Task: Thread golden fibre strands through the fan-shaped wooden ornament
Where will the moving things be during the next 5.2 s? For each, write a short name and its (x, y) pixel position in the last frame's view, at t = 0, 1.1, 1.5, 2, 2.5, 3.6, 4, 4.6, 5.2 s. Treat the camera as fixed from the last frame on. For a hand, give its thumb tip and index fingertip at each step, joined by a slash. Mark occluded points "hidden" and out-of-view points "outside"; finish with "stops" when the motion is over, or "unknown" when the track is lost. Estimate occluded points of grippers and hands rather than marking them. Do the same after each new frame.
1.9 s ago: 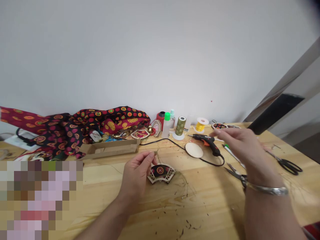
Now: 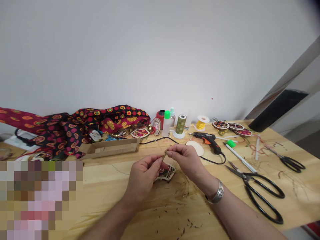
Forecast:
bunch of golden fibre strands: (165, 155) (164, 157) (163, 158) (165, 158) (169, 156) (177, 149) (163, 159) (164, 158) (166, 162)
left hand: (164, 158)/(166, 160) (162, 160)/(162, 160) (162, 164)/(161, 164) (162, 170)/(166, 169) (162, 174)/(171, 169) (159, 162)/(165, 152) (162, 160)/(168, 156) (165, 160)/(168, 161) (167, 163)/(169, 167)
right hand: (167, 152)/(167, 155) (166, 154)/(166, 156) (166, 155)/(165, 158) (168, 152)/(168, 156) (174, 144)/(174, 152) (180, 145)/(182, 151) (166, 155)/(167, 161) (164, 157)/(166, 160) (167, 162)/(169, 163)

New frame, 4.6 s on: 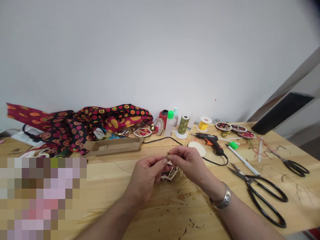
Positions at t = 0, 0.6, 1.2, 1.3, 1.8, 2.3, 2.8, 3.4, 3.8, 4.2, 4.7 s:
bunch of golden fibre strands: (167, 157) (170, 161) (167, 157) (167, 157) (164, 154) (161, 155) (166, 156) stops
left hand: (168, 159)/(171, 160) (170, 163)/(172, 167) (166, 159)/(169, 163) (166, 159)/(168, 163) (163, 155)/(164, 160) (160, 153)/(159, 159) (164, 156)/(166, 159) (165, 157)/(167, 159) (169, 158)/(170, 159) (167, 159)/(169, 160) (169, 160)/(171, 162)
right hand: (168, 156)/(169, 160) (171, 161)/(173, 162) (170, 154)/(168, 158) (171, 151)/(166, 156) (169, 156)/(170, 163) (157, 194)/(163, 194) (167, 150)/(160, 155) (167, 155)/(162, 161) (171, 153)/(163, 143) (166, 158)/(161, 158) (168, 158)/(168, 160)

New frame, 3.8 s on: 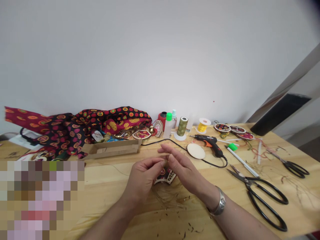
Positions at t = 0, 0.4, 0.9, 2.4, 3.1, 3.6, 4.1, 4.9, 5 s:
bunch of golden fibre strands: (166, 161) (164, 161) (165, 161) (168, 162) (168, 160) (175, 149) (167, 162) stops
left hand: (167, 161)/(169, 161) (166, 162)/(168, 163) (168, 163)/(170, 165) (169, 167)/(170, 169) (167, 168)/(171, 168) (148, 155)/(151, 156) (166, 167)/(167, 151) (167, 164)/(169, 163) (168, 164)/(169, 163)
right hand: (169, 156)/(162, 146) (165, 161)/(159, 160) (167, 160)/(167, 162) (169, 159)/(169, 161) (169, 155)/(172, 161) (178, 147)/(180, 151) (169, 160)/(169, 164) stops

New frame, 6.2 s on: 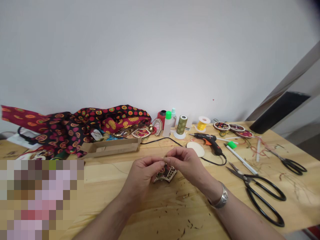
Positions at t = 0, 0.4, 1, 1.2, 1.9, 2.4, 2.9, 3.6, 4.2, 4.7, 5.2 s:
bunch of golden fibre strands: (165, 160) (164, 157) (161, 157) (160, 156) (162, 159) (163, 159) (166, 159) (167, 159) (167, 158) (184, 167) (163, 155)
left hand: (165, 162)/(168, 162) (164, 159)/(165, 161) (160, 155)/(160, 157) (158, 154)/(158, 158) (163, 158)/(165, 160) (167, 160)/(169, 160) (168, 162)/(171, 161) (167, 160)/(168, 164) (167, 161)/(165, 164) (165, 160)/(164, 162) (160, 155)/(162, 152)
right hand: (165, 160)/(167, 161) (169, 154)/(163, 155) (164, 167)/(166, 176) (160, 181)/(160, 186) (164, 156)/(160, 157) (164, 158)/(163, 160) (167, 158)/(168, 162) (172, 155)/(171, 159) (173, 153)/(172, 156) (223, 171)/(231, 182) (196, 196)/(203, 201)

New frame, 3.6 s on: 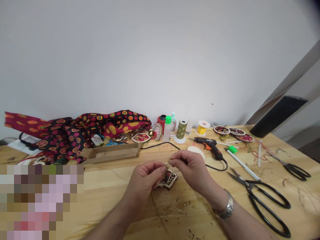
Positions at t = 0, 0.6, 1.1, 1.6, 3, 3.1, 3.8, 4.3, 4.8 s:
bunch of golden fibre strands: (167, 165) (168, 164) (184, 173) (163, 161) (170, 169) (171, 169) (170, 168) stops
left hand: (167, 166)/(168, 170) (167, 167)/(165, 170) (165, 166)/(164, 168) (160, 160)/(162, 157) (170, 169)/(174, 172) (169, 169)/(174, 172) (169, 168)/(173, 171) (168, 167)/(172, 170) (166, 166)/(168, 173)
right hand: (172, 161)/(171, 165) (173, 158)/(172, 162) (223, 178)/(232, 190) (196, 204)/(204, 210) (171, 165)/(172, 169) (172, 164)/(172, 168) (172, 162)/(172, 166) stops

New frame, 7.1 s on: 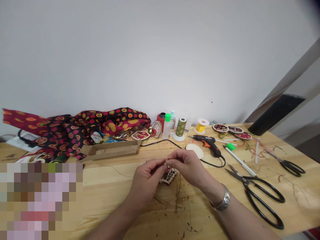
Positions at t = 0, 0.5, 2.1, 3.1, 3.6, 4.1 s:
fan-shaped wooden ornament: (168, 176) (168, 176) (168, 176) (168, 176) (155, 175) (161, 159)
bunch of golden fibre strands: (166, 163) (167, 163) (161, 158) (157, 205) hidden hidden
left hand: (169, 167)/(172, 161) (168, 167)/(170, 166) (160, 157)/(160, 161) (135, 213)/(134, 203) unknown
right hand: (167, 162)/(167, 165) (167, 162)/(167, 165) (168, 164)/(169, 173) (166, 168)/(165, 155) (169, 186)/(162, 159) (172, 165)/(169, 148)

